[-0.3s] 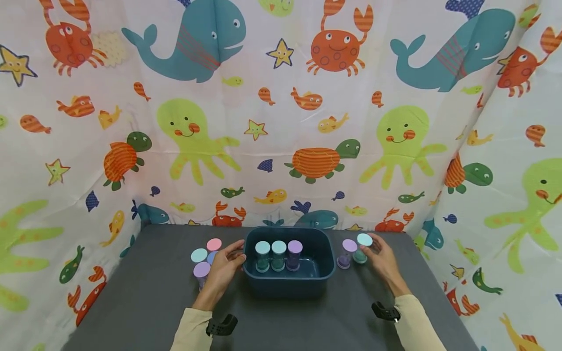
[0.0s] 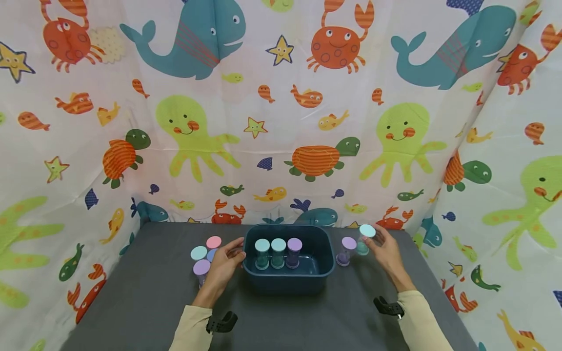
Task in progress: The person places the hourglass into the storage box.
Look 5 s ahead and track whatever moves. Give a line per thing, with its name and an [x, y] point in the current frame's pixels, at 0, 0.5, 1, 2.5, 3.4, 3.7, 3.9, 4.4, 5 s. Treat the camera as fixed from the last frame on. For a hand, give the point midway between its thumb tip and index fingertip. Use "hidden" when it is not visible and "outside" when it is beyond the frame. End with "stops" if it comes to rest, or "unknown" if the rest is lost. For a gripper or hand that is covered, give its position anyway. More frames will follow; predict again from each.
teal hourglass: [364, 240] [369, 231] [359, 227] [311, 236] [279, 250] [272, 256] [270, 258] [265, 261] [261, 264]
right hand: [369, 230] [374, 221] [363, 216] [315, 226] [282, 241] [275, 246] [271, 250] [266, 256] [263, 261]

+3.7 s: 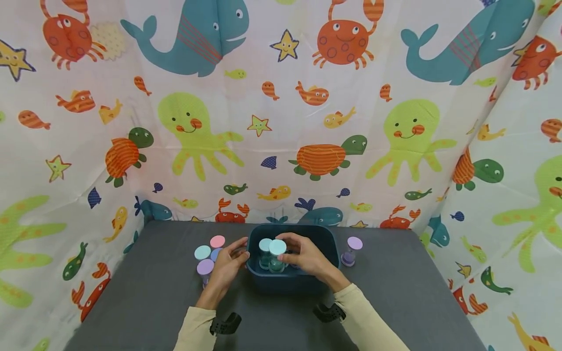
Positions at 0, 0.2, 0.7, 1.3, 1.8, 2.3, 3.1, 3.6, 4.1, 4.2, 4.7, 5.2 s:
teal hourglass: [277, 256] [274, 258] [269, 262] [265, 265] stops
right hand: [279, 247] [276, 250] [270, 256] [267, 261] [267, 264] [267, 265] [268, 268] [267, 258] [272, 249] [276, 246] [305, 230] [331, 223]

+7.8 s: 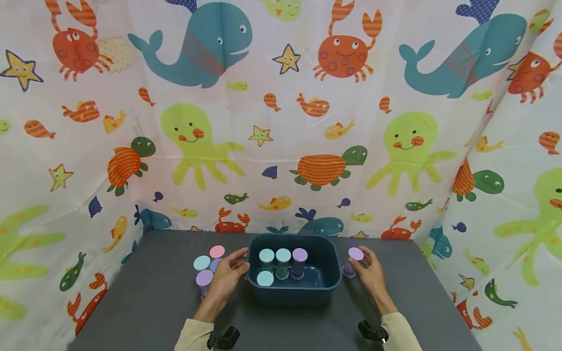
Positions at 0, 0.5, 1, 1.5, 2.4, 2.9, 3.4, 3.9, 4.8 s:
purple hourglass: [352, 262] [352, 263] [353, 262] [356, 250] [349, 235] [336, 238] [317, 251] [306, 261] [289, 270]
right hand: [355, 251] [356, 252] [357, 252] [360, 238] [353, 223] [340, 226] [321, 240] [309, 251] [290, 263]

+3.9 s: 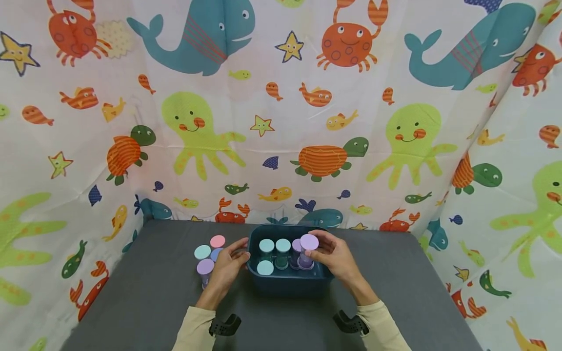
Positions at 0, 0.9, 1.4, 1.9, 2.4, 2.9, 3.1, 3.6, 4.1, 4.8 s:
purple hourglass: [307, 252] [289, 260] [286, 263] [285, 264] [284, 268] stops
right hand: [309, 242] [291, 254] [287, 257] [287, 261] [287, 266] [285, 267] [285, 268] [289, 251] [317, 237] [340, 240]

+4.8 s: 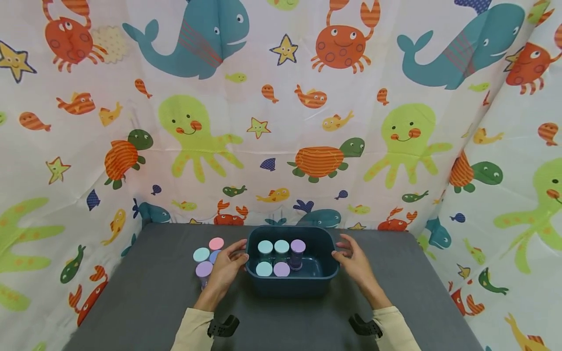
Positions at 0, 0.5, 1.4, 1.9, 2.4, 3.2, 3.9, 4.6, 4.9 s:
purple hourglass: [205, 274] [205, 274] [205, 274] [205, 274] [207, 276] [207, 276] [201, 279] [211, 257] [230, 254]
left hand: [251, 245] [251, 247] [225, 254] [202, 263] [207, 270] [209, 267] [202, 269] [212, 248] [230, 242]

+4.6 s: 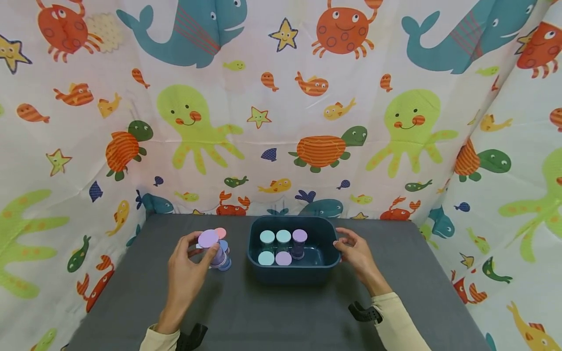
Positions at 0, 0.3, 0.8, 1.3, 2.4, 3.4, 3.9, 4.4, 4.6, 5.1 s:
purple hourglass: [212, 249] [231, 246] [260, 240] [283, 236] [309, 246] [318, 259] stops
left hand: [214, 239] [231, 234] [262, 230] [287, 224] [315, 240] [321, 258] [319, 260] [321, 259] [322, 258] [321, 252]

